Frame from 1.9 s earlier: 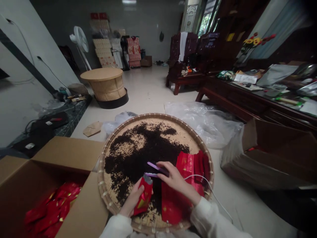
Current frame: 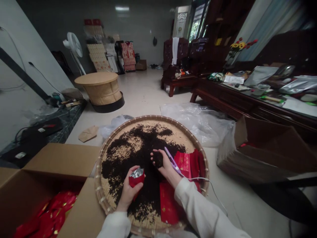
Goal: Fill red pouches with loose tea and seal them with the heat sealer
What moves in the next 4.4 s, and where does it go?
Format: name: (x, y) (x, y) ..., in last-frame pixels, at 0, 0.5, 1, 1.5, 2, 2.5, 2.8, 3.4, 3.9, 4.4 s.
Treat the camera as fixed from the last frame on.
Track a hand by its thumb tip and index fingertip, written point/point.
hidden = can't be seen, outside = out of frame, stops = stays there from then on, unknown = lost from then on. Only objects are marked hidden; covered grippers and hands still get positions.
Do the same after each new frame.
red foil tea pouch: (137, 180) (146, 174) (144, 176) (143, 177) (152, 173) (155, 178) (154, 178) (157, 182) (155, 186) (152, 186)
handful of loose tea: (158, 159) (159, 159) (149, 166) hidden hidden hidden hidden hidden hidden hidden
left hand: (143, 183)/(139, 168) (151, 176)/(143, 164) (150, 176)/(140, 163) (151, 178)/(142, 162) (154, 184)/(154, 190) (157, 188)/(157, 192) (156, 183)/(157, 179) (146, 172)/(147, 165) (154, 176)/(152, 179) (156, 180)/(155, 175)
right hand: (158, 150)/(154, 151) (164, 147)/(157, 150) (157, 155)/(145, 159) (146, 176)/(145, 172) (154, 162)/(156, 167) (154, 177)/(157, 180) (154, 177)/(155, 180) (157, 176)/(158, 179) (154, 173)/(154, 169) (154, 172)/(154, 175)

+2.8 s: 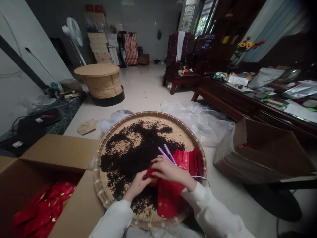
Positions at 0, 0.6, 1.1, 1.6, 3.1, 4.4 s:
red foil tea pouch: (152, 174) (155, 177) (153, 181) (150, 181) (152, 184) (151, 187)
purple heat sealer: (168, 155) (168, 155) (168, 155) (168, 155) (159, 167) (154, 171)
left hand: (154, 178)/(155, 174) (145, 167)/(146, 161) (152, 172)/(151, 174) (155, 175)/(154, 170) (151, 172)/(156, 175) (151, 170)/(151, 169)
right hand: (153, 173)/(154, 175) (156, 172)/(157, 174) (153, 168)/(153, 164) (153, 168)/(153, 171) (158, 170)/(154, 165) (153, 174)/(151, 171)

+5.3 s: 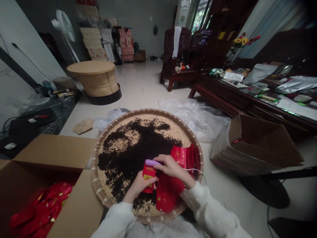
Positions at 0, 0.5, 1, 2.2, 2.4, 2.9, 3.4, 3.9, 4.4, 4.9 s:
red foil tea pouch: (149, 177) (147, 180) (148, 180) (149, 179) (148, 177) (148, 182) (145, 174) (27, 205) hidden hidden
red foil tea pouch: hidden hidden hidden (166, 194) (166, 194) (166, 194) (166, 194) (166, 196) (149, 184) (147, 188)
purple heat sealer: (156, 163) (155, 164) (154, 163) (157, 162) (162, 157) (170, 164) (165, 161) (168, 164) stops
left hand: (158, 178)/(157, 179) (147, 168)/(155, 174) (144, 165)/(157, 174) (142, 164)/(156, 172) (142, 164)/(156, 170) (145, 165)/(158, 179) (143, 166)/(152, 169) (81, 164)/(91, 155) (153, 176)/(153, 178) (152, 173)/(154, 178)
right hand: (153, 166)/(151, 164) (152, 166)/(152, 167) (151, 165)/(152, 168) (155, 164)/(153, 158) (162, 161)/(160, 153) (146, 164)/(152, 169) (155, 159)/(154, 163) (165, 180)/(161, 181) (159, 179)/(155, 176) (157, 179)/(157, 182)

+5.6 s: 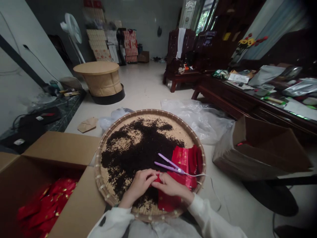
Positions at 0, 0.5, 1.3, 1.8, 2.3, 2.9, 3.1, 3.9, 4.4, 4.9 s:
red foil tea pouch: (157, 178) (149, 183) (140, 182) (128, 179) (133, 177) (145, 164) (145, 165) (141, 168) (143, 166) (148, 165)
handful of loose tea: hidden hidden hidden hidden hidden (155, 149) (151, 153) (145, 163) hidden hidden
left hand: (156, 176)/(159, 179) (153, 175)/(157, 174) (147, 170)/(150, 176) (125, 162)/(140, 162) (129, 170)/(127, 169) (148, 167)/(148, 163) (147, 166)/(146, 164) (143, 167)/(143, 164) (147, 170)/(147, 162) (149, 173)/(149, 171)
right hand: (151, 184)/(160, 187) (150, 183)/(156, 191) (146, 175)/(149, 181) (129, 167)/(122, 158) (128, 170)/(129, 168) (158, 138)/(152, 140) (158, 138)/(147, 143) (149, 160)/(143, 160) (143, 162)/(146, 164) (148, 150)/(153, 159)

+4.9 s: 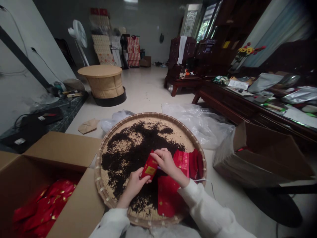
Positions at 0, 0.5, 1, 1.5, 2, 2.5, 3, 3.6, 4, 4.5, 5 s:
red foil tea pouch: (150, 168) (147, 167) (149, 179) (146, 173) (149, 177) (152, 174) (152, 182) (148, 175) (148, 175) (152, 182) (152, 183)
purple heat sealer: (170, 167) (170, 167) (170, 167) (170, 167) (170, 167) (170, 167) (170, 167) (165, 165) (171, 157) (157, 166) (157, 167)
left hand: (150, 176)/(150, 174) (149, 176)/(147, 165) (154, 178)/(152, 171) (152, 177)/(150, 171) (155, 179)/(152, 176) (154, 171)/(152, 165) (153, 170)/(153, 170) (154, 170)/(151, 166) (154, 171)/(152, 167) (160, 178)/(157, 171) (161, 178)/(157, 175)
right hand: (149, 153)/(154, 162) (148, 164)/(154, 170) (147, 164)/(152, 170) (150, 171)/(144, 169) (149, 184)/(152, 174) (151, 164)/(154, 165) (150, 168)/(153, 171) (164, 171)/(162, 160) (173, 165)/(169, 153) (156, 173)/(154, 166) (155, 171)/(154, 171)

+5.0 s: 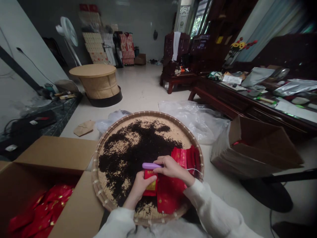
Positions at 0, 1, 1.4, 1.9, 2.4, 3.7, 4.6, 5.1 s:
red foil tea pouch: (151, 182) (151, 182) (150, 184) (150, 185) (150, 185) (150, 177) (78, 177) hidden
red foil tea pouch: hidden hidden hidden hidden hidden (168, 195) (168, 195) (158, 195)
purple heat sealer: (154, 166) (155, 166) (155, 166) (155, 166) (155, 166) (164, 162) stops
left hand: (158, 177)/(155, 174) (148, 165)/(150, 162) (148, 164)/(149, 164) (148, 164)/(149, 164) (147, 165)/(149, 164) (155, 171)/(154, 167) (66, 176)/(78, 165) (144, 171)/(147, 166)
right hand: (153, 170)/(152, 170) (153, 172)/(152, 169) (151, 169)/(151, 169) (150, 169)/(153, 172) (150, 170)/(152, 172) (158, 157)/(157, 154) (156, 182)/(156, 174) (158, 181)/(158, 184)

